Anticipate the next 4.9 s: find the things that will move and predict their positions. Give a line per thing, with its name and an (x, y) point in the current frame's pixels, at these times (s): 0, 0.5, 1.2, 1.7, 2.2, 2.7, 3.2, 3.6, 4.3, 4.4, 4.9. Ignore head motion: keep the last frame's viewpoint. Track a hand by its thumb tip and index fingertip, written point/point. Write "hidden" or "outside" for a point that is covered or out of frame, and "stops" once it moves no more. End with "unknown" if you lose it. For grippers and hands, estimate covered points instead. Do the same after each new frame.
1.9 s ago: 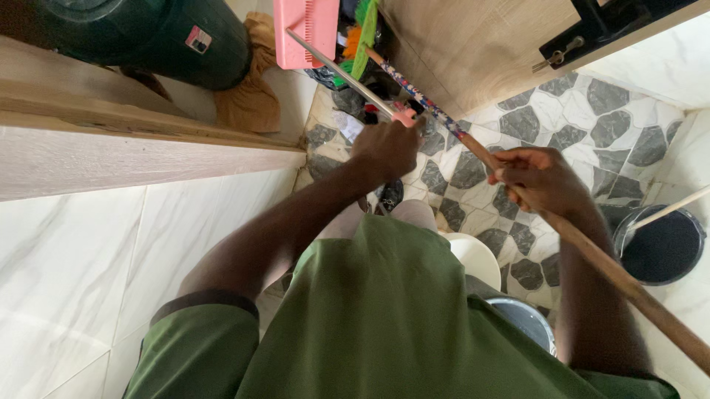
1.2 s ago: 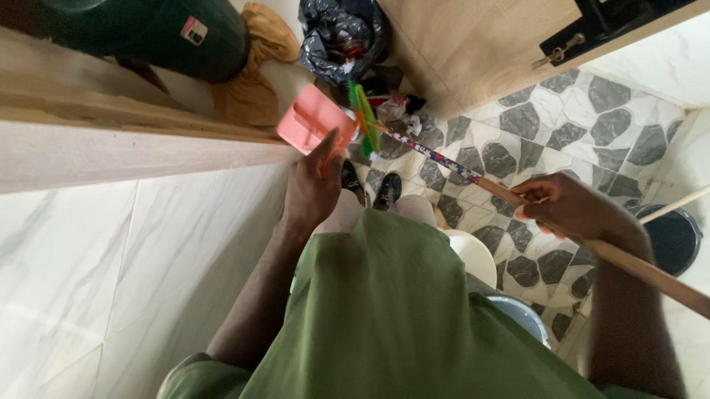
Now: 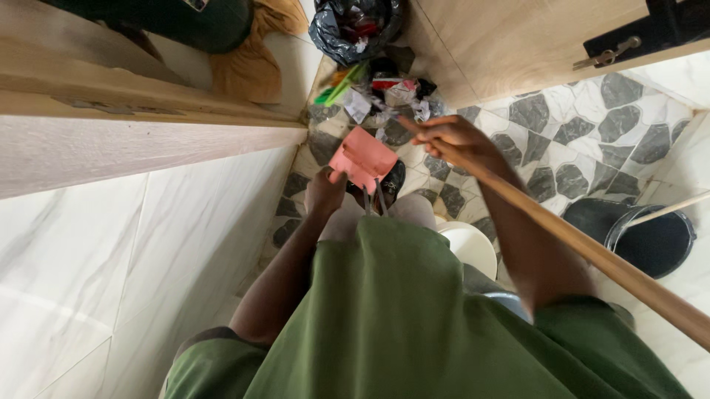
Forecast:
pink long-handled dustpan: (363, 158) (365, 159) (377, 155) (371, 139) (364, 123) (364, 117) (361, 118) (356, 113) (347, 114) (346, 114) (340, 99)
green broom with wooden handle: (438, 144) (444, 148) (497, 158) (512, 140) (477, 149) (453, 161) (494, 157) (453, 166) (416, 167) (417, 162) (457, 163)
pile of wrappers, paper and plastic litter: (386, 95) (386, 95) (421, 96) (427, 99) (417, 94) (394, 99) (389, 97) (389, 97) (361, 111) (360, 112) (350, 89)
left hand: (346, 173)/(334, 171) (345, 178)/(339, 184) (357, 170)/(345, 171) (365, 154)/(349, 154) (363, 136)/(349, 141) (363, 126)/(348, 130) (359, 124)/(343, 128) (356, 120)/(340, 123) (348, 123)/(334, 122) (345, 127)/(334, 123) (339, 115)/(324, 105)
right hand: (420, 135)/(414, 140) (439, 153)/(436, 148) (512, 189)/(508, 161) (525, 173)/(525, 163) (475, 170)/(480, 156) (462, 184)/(458, 175) (505, 182)/(502, 178) (439, 161)/(444, 155) (396, 173)/(403, 153) (419, 182)/(409, 147) (488, 200)/(472, 184)

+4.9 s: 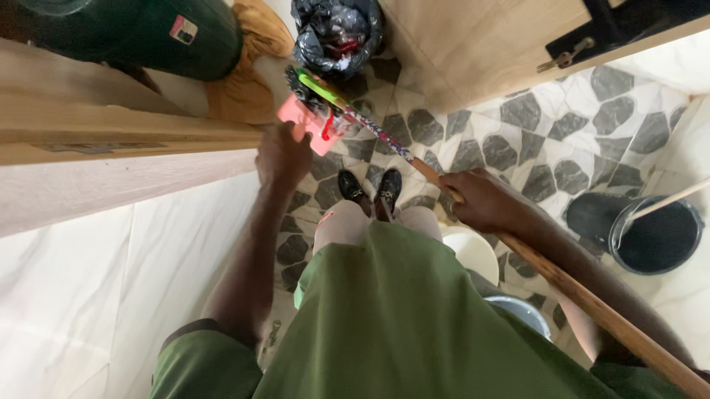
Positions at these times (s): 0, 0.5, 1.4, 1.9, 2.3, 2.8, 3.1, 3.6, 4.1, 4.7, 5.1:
pink long-handled dustpan: (311, 120) (292, 116) outside outside outside outside outside outside outside outside outside
green broom with wooden handle: (427, 172) (443, 175) (419, 119) (445, 92) (455, 102) (461, 99) (487, 100) (465, 103) (477, 106) (491, 101) (494, 97)
pile of wrappers, paper and plastic litter: (322, 109) (309, 97) outside outside outside outside outside (348, 20) (341, 11) outside (350, 22)
left hand: (310, 134)/(297, 126) (287, 121)/(272, 121) (276, 5)/outside outside outside (322, 5)/outside (333, 8)/outside outside outside outside outside
right hand: (459, 206)/(444, 191) (483, 216)/(467, 186) (447, 177)/(451, 147) (477, 162)/(481, 131) (484, 161)/(485, 131) (488, 154)/(487, 124) (514, 155)/(516, 128) (493, 160)/(493, 135) (508, 163)/(504, 132) (517, 158)/(519, 130) (528, 166)/(528, 137)

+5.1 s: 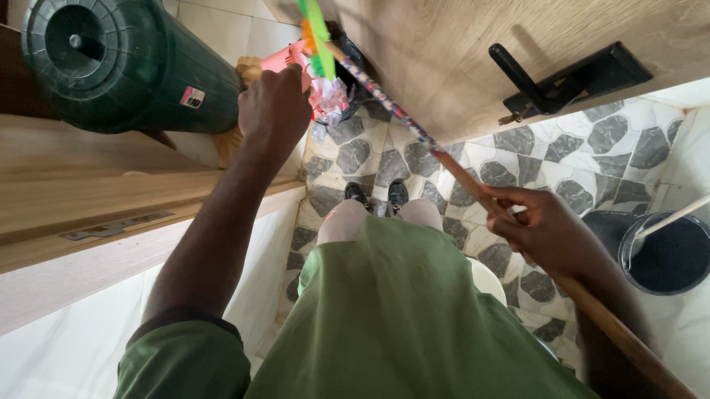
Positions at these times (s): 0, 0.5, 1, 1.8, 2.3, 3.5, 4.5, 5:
pink long-handled dustpan: (293, 64) (287, 69) (276, 60) (274, 73) (254, 82) (274, 154) (316, 196) (314, 207)
green broom with wooden handle: (448, 162) (435, 161) (446, 156) (430, 159) (433, 146) (367, 171) (365, 192) (356, 193)
pile of wrappers, paper and plastic litter: (327, 93) (320, 98) (314, 87) (323, 90) (320, 82) stops
left hand: (311, 88)/(296, 85) (287, 99)/(281, 93) (277, 88)/(263, 82) (260, 93)/(248, 84) (230, 100)/(207, 86) (249, 220)/(245, 214) (291, 232)/(287, 232) (309, 229)/(300, 229)
right hand: (482, 223)/(484, 193) (464, 213)/(463, 181) (482, 214)/(483, 187) (457, 209)/(453, 179) (461, 199)/(460, 167) (407, 210)/(398, 181) (398, 218)/(392, 203) (348, 194)/(348, 189)

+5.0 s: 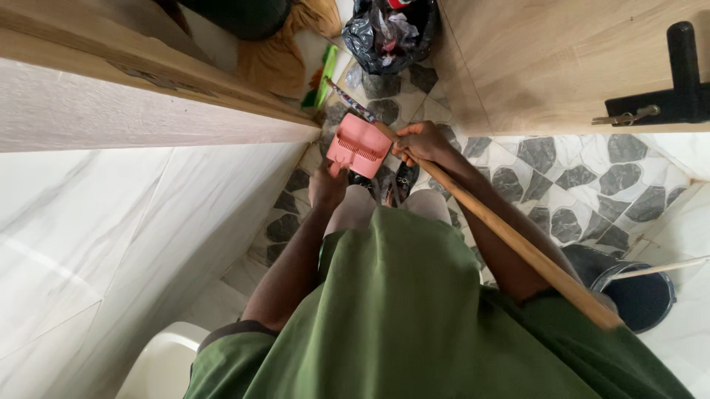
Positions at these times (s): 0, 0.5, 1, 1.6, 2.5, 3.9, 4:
pink long-handled dustpan: (359, 145) (363, 153) (377, 145) (378, 111) (370, 114) outside outside
green broom with wooden handle: (405, 146) (447, 164) (491, 176) (476, 170) (451, 164) (533, 119) (544, 112)
left hand: (347, 166)/(335, 164) (342, 176)/(333, 168) (356, 166)/(349, 159) (374, 139)/(365, 132) (369, 139)/(362, 131) (390, 7)/outside outside
right hand: (398, 144)/(396, 139) (453, 170)/(450, 169) (502, 201)/(500, 185) (464, 168)/(467, 146) (457, 175)/(459, 178) (563, 182)/(556, 148) (566, 174)/(565, 149)

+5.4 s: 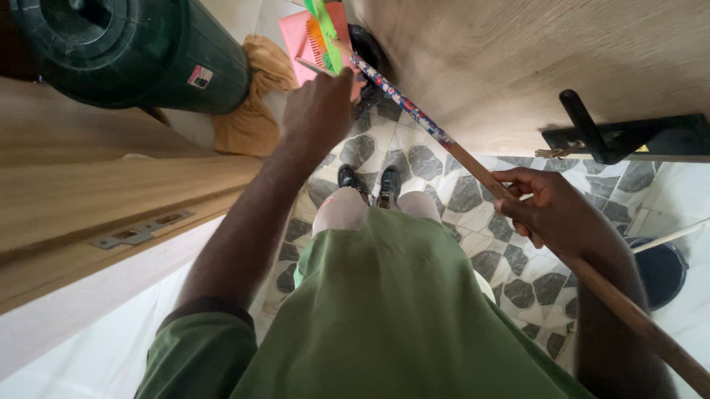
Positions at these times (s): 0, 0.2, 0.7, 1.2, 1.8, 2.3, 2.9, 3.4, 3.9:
pink long-handled dustpan: (316, 44) (315, 44) (313, 43) (325, 54) (321, 50) (316, 45) (321, 50) (314, 56) (300, 61)
green broom with wooden handle: (459, 154) (463, 156) (483, 161) (463, 159) (449, 162) (462, 161) (454, 161) (452, 159) (432, 115)
left hand: (346, 99)/(344, 83) (332, 95)/(331, 70) (327, 89)/(324, 69) (342, 102)/(347, 77) (341, 89)/(343, 63) (336, 99)/(339, 64) (342, 88)/(341, 68) (332, 88)/(332, 71) (328, 82)/(326, 69)
right hand: (491, 202)/(491, 185) (493, 206)/(494, 188) (519, 211)/(518, 195) (487, 207)/(490, 184) (480, 216)/(484, 191) (493, 223)/(495, 198) (484, 216)/(487, 187) (481, 211)/(480, 182) (516, 132)/(496, 116)

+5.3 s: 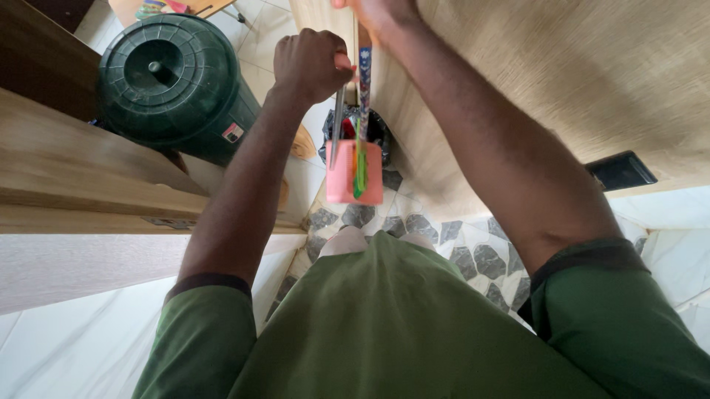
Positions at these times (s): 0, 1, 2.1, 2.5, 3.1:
pink long-handled dustpan: (353, 171) (344, 196) (396, 162) (365, 119) (347, 82)
green broom with wooden handle: (365, 47) (383, 66) (395, 72) (382, 45) (376, 22)
left hand: (349, 74)/(342, 65) (374, 96)/(368, 76) (407, 80)/(382, 37) (383, 51)/(374, 34) (368, 21)/(361, 7)
right hand: outside/(351, 6) (376, 4)/(378, 6) (374, 77)/(382, 79) (366, 55)/(367, 52) (362, 29)/(363, 22)

